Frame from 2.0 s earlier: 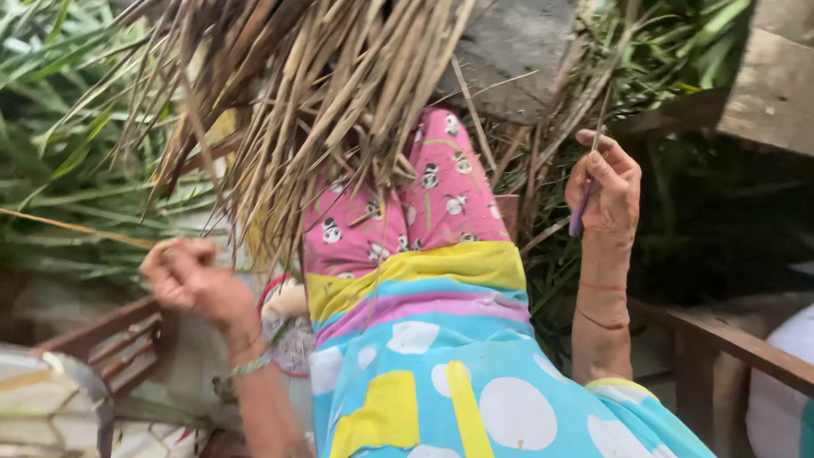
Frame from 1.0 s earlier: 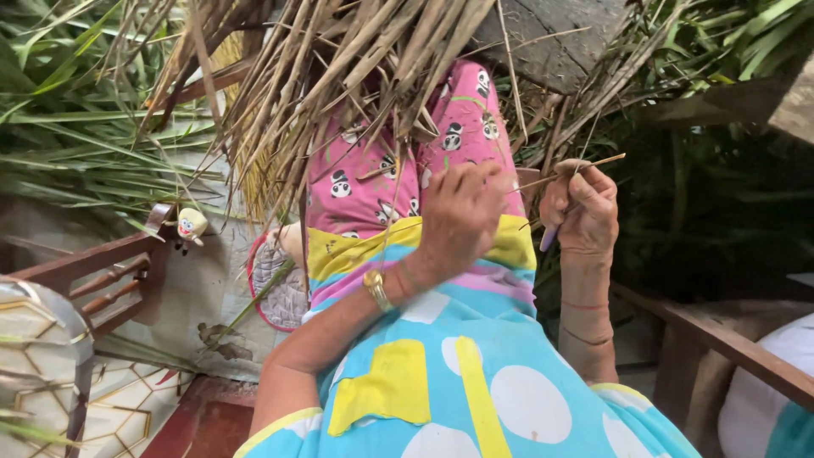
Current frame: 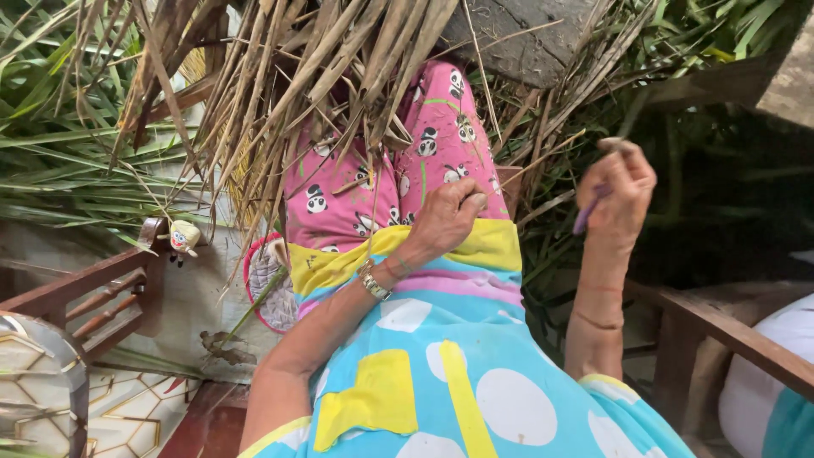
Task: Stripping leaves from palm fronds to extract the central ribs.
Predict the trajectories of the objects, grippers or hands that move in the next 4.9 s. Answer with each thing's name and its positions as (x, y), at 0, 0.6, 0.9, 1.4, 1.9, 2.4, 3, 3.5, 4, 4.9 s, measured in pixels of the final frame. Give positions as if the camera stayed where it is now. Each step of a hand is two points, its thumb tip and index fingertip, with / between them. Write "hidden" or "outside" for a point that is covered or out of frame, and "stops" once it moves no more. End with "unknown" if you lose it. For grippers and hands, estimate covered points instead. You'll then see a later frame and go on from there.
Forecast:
small knife with purple handle: (610, 163) (551, 186) (660, 149) (547, 195) (543, 203) (546, 194) (519, 219) (617, 165) (559, 179) (542, 169)
thin bare palm rib: (426, 226) (441, 239) (418, 248) (383, 259) (397, 259) (411, 245) (404, 245) (384, 247) (195, 189) hidden
left hand: (480, 196)/(483, 205) (510, 202)/(516, 214) (481, 213)/(482, 228) (507, 203)/(513, 208) (501, 199)/(501, 205) (488, 215)/(495, 218) (491, 212)/(495, 213) (457, 225)/(471, 216) (237, 181)/(238, 168) (5, 150)/(18, 147)
right hand: (605, 151)/(601, 142) (547, 187)/(544, 175) (665, 142)/(655, 143) (540, 194)/(539, 177) (535, 194)/(536, 166) (550, 178)/(540, 168) (518, 203)/(515, 189) (621, 157)/(611, 153) (558, 160)/(558, 164) (537, 154)/(544, 164)

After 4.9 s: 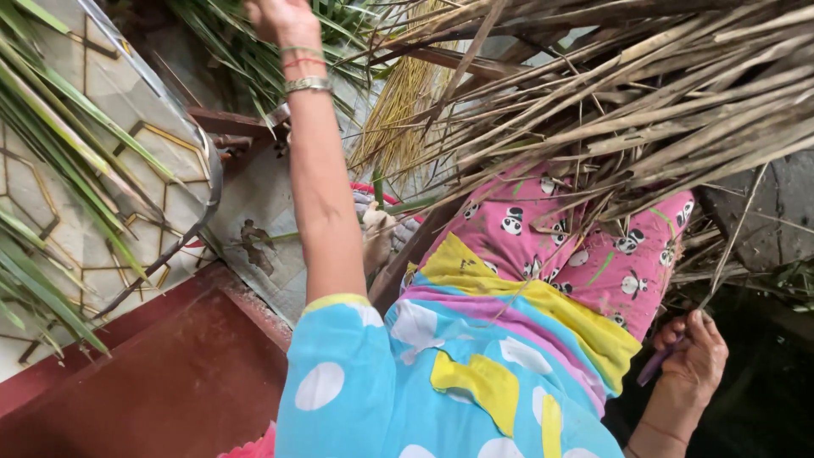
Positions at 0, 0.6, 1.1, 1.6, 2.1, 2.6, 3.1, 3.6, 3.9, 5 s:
small knife with purple handle: (687, 324) (679, 341) (684, 339) (678, 332) (671, 323) (653, 329) (650, 322) (652, 321) (682, 324) outside
left hand: outside (345, 92)/(353, 89) (400, 128)/(395, 132) (367, 133)/(370, 130) (432, 111)/(433, 92) (674, 183)/(677, 172) (740, 177)/(758, 159) (772, 153)/(771, 157) (759, 170)/(809, 156) (744, 271)/(672, 264)
right hand: (692, 310)/(692, 323) (681, 327)/(681, 335) (686, 326)/(693, 340) (687, 312)/(689, 325) (674, 314)/(678, 325) (666, 310)/(662, 309) (660, 307)/(657, 305) (660, 307)/(657, 308) (689, 315)/(688, 316) outside

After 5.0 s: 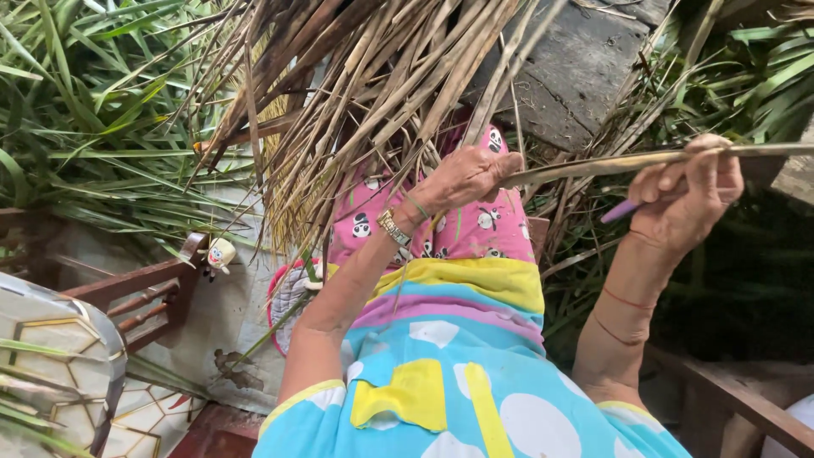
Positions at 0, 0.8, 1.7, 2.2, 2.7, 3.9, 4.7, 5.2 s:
small knife with purple handle: (674, 182) (665, 193) (565, 233) (644, 200) (759, 219) (603, 212) (614, 222) (557, 240)
dry palm leaflet with central rib: (630, 162) (666, 162) (663, 143) (664, 184) (658, 193) (680, 169) (600, 182) (573, 188)
left hand: (517, 162)/(490, 186) (553, 193)/(554, 206) (541, 199)/(542, 199) (517, 230)/(523, 225) (489, 220)/(485, 215) (562, 190)/(565, 189) (562, 195)/(565, 196) (555, 215)/(553, 219)
right hand: (705, 152)/(686, 154) (662, 176)/(655, 169) (562, 240)/(555, 233) (639, 198)/(640, 199) (768, 198)/(775, 206) (604, 200)/(590, 215) (607, 220)/(611, 217) (552, 242)/(559, 210)

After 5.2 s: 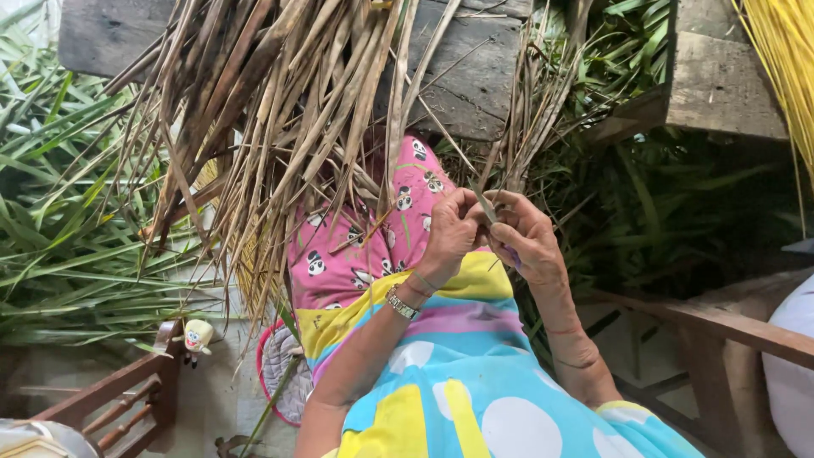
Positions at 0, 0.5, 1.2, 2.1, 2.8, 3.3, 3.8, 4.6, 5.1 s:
small knife with purple handle: (495, 223) (498, 227) (490, 218) (521, 190) (511, 190) (513, 183) (533, 180) (469, 197) (497, 191)
dry palm leaflet with central rib: (493, 172) (496, 178) (489, 182) (517, 163) (510, 156) (503, 158) (500, 160) (492, 163) (504, 156)
left hand: (488, 201)/(488, 205) (490, 205)/(490, 206) (485, 203)/(485, 206) (465, 233)/(466, 234) (454, 224)/(446, 232) unknown
right hand: (490, 226)/(488, 196) (494, 225)/(491, 197) (485, 215)/(485, 193) (521, 165)/(516, 154) (513, 157)/(509, 150) (521, 145)/(518, 147) (539, 153)/(537, 149) (463, 200)/(462, 174) (496, 167)/(490, 157)

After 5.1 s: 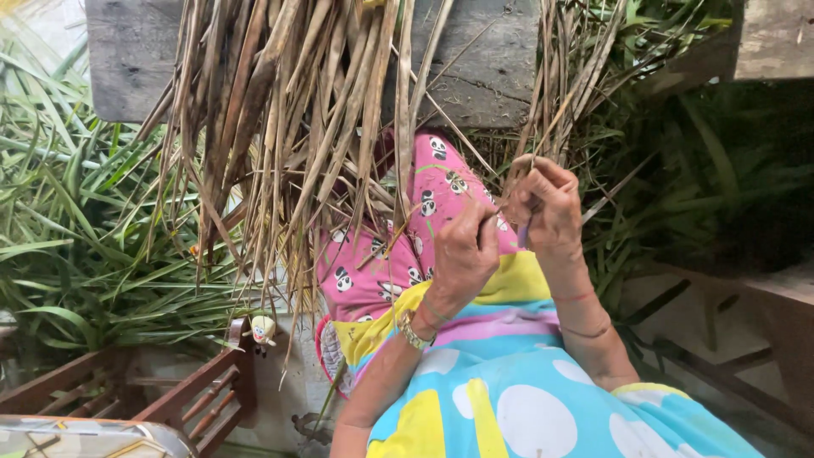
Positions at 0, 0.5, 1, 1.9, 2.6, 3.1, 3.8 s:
small knife with purple handle: (528, 197) (537, 176) (576, 150) (524, 216) (562, 178) (582, 163) (557, 210)
dry palm leaflet with central rib: (532, 163) (530, 155) (542, 154) (568, 147) (574, 139) (570, 146) (524, 196)
left hand: (488, 220)/(494, 224) (446, 260)/(453, 262) (399, 293)/(404, 300) (486, 228)/(488, 231) (445, 265)/(442, 280) (429, 279)/(427, 296) (474, 248)/(476, 243)
right hand: (525, 172)/(518, 162) (537, 146)/(527, 151) (585, 114)/(575, 114) (513, 208)/(508, 199) (566, 150)/(557, 147) (587, 133)/(574, 130) (545, 188)/(539, 168)

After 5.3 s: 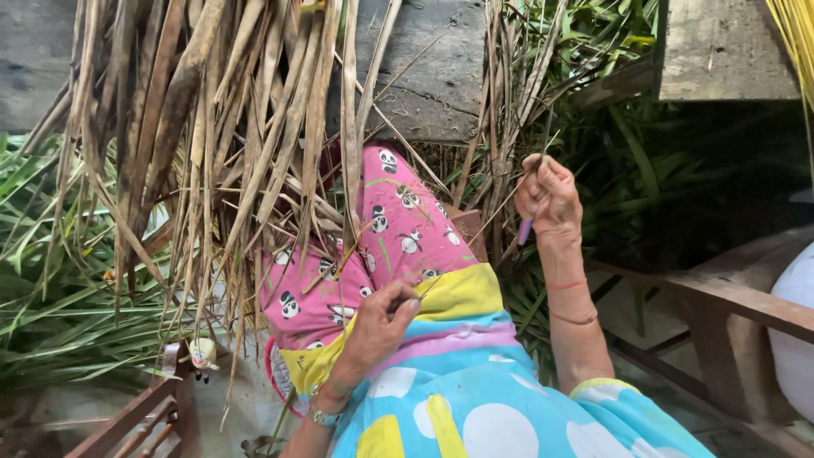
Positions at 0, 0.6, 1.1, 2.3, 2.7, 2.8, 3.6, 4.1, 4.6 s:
small knife with purple handle: (538, 184) (514, 234) (481, 233) (519, 202) (481, 232) (473, 234) (543, 200) (501, 218) (546, 179)
dry palm leaflet with central rib: (477, 235) (409, 232) (451, 221) (420, 258) (451, 240) (451, 243) (431, 258) (455, 254) (366, 282)
left hand: (416, 301)/(420, 306) (423, 218)/(419, 217) (445, 228)/(442, 222) (431, 264)/(436, 267) (455, 234)/(457, 234) (463, 236)/(465, 233) (442, 248)/(445, 253) (462, 244)/(468, 249) (378, 281)/(384, 281)
right hand: (540, 164)/(526, 163) (499, 218)/(490, 202) (479, 212)/(464, 198) (515, 177)/(505, 170) (479, 235)/(473, 214) (469, 240)/(464, 221) (548, 171)/(539, 168) (498, 204)/(489, 199) (548, 166)/(542, 169)

